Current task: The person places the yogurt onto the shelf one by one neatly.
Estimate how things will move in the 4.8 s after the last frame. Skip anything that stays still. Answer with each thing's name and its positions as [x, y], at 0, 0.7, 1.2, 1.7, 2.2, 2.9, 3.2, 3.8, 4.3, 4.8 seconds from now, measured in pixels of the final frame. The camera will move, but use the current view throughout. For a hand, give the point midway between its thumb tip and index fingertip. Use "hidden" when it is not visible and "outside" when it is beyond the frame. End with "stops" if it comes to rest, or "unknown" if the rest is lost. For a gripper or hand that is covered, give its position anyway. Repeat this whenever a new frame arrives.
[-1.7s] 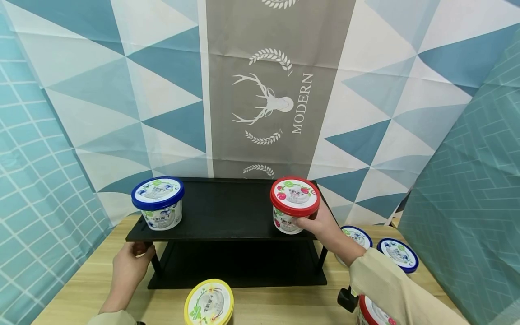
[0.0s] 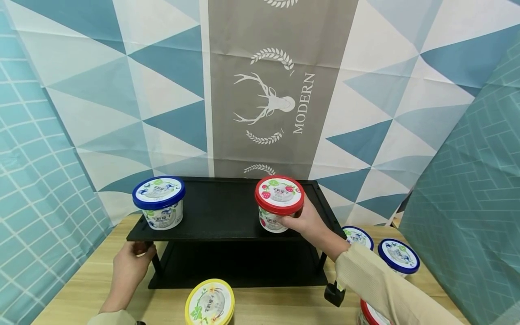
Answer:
red-lidded yogurt tub: [279, 202] [270, 202] [262, 201] [256, 200] [247, 196] [241, 197] [239, 195] [235, 195] [227, 196] [217, 198]
right hand: [276, 203] [267, 202] [259, 201] [253, 200] [244, 197] [238, 195] [236, 194] [230, 193] [223, 194] [213, 195]

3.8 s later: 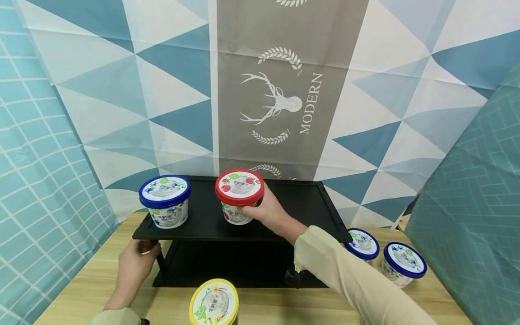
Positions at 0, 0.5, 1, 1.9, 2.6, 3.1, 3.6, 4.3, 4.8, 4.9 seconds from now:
red-lidded yogurt tub: [240, 195] [232, 196] [222, 198] [214, 201] stops
yellow-lidded yogurt tub: [214, 309] [214, 309] [214, 309] [214, 309] [214, 309] [214, 309] [215, 306] [221, 303] [252, 298] [260, 297]
right hand: [236, 193] [229, 194] [219, 194] [209, 199] [250, 220] [240, 299] [218, 312] [217, 310] [252, 300] [260, 296]

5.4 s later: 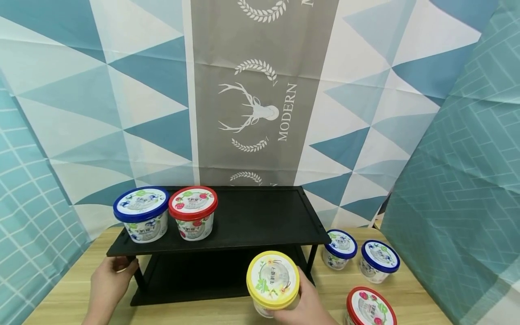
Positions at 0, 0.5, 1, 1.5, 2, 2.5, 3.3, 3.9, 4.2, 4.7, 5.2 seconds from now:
yellow-lidded yogurt tub: [272, 283] [293, 270] [321, 247] [336, 224] [336, 214] [332, 212] [325, 211] [317, 211] [311, 208] [297, 204] [287, 204]
right hand: [272, 285] [292, 272] [318, 250] [331, 226] [332, 216] [329, 213] [321, 212] [314, 211] [308, 208] [294, 205] [284, 204]

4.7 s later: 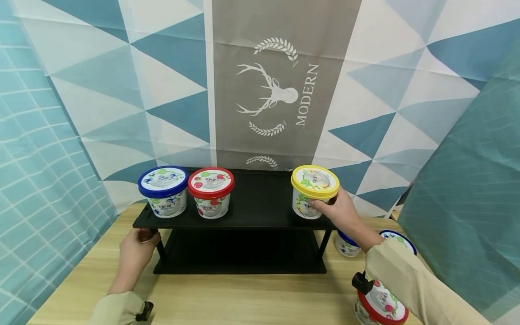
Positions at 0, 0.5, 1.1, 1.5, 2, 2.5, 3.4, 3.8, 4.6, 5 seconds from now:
yellow-lidded yogurt tub: [314, 190] [303, 190] [294, 190] [290, 190] [286, 190] [280, 190] [271, 189] [267, 189] [262, 191] [260, 192]
right hand: [310, 191] [300, 191] [291, 190] [286, 190] [283, 190] [277, 190] [266, 189] [262, 189] [257, 190] [255, 191]

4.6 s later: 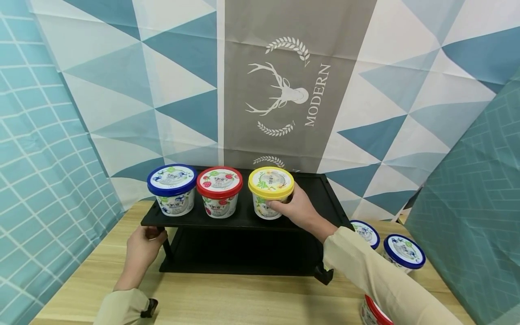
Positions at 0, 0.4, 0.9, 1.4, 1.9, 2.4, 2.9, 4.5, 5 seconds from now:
red-lidded yogurt tub: [376, 313] [376, 313] [376, 313] [376, 313] [376, 313] [376, 313] [376, 313] [376, 313] [399, 308]
right hand: [266, 191] [264, 192] [263, 193] [262, 194] [263, 195] [281, 192] [314, 200] [402, 283] [399, 312]

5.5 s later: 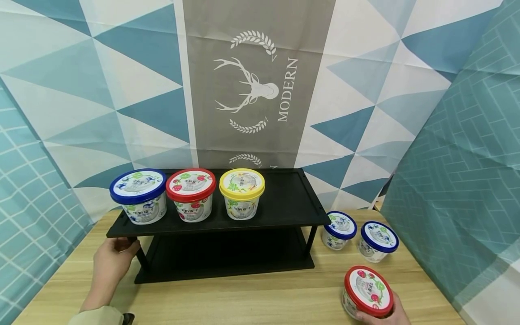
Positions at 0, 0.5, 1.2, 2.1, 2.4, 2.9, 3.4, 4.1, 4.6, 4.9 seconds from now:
red-lidded yogurt tub: [366, 294] [366, 294] [364, 290] [341, 270] [335, 268] [324, 265] [312, 263] [303, 261] [295, 259] [290, 258]
right hand: [369, 302] [366, 302] [364, 295] [341, 274] [335, 271] [324, 266] [313, 263] [305, 261] [298, 260] [292, 258]

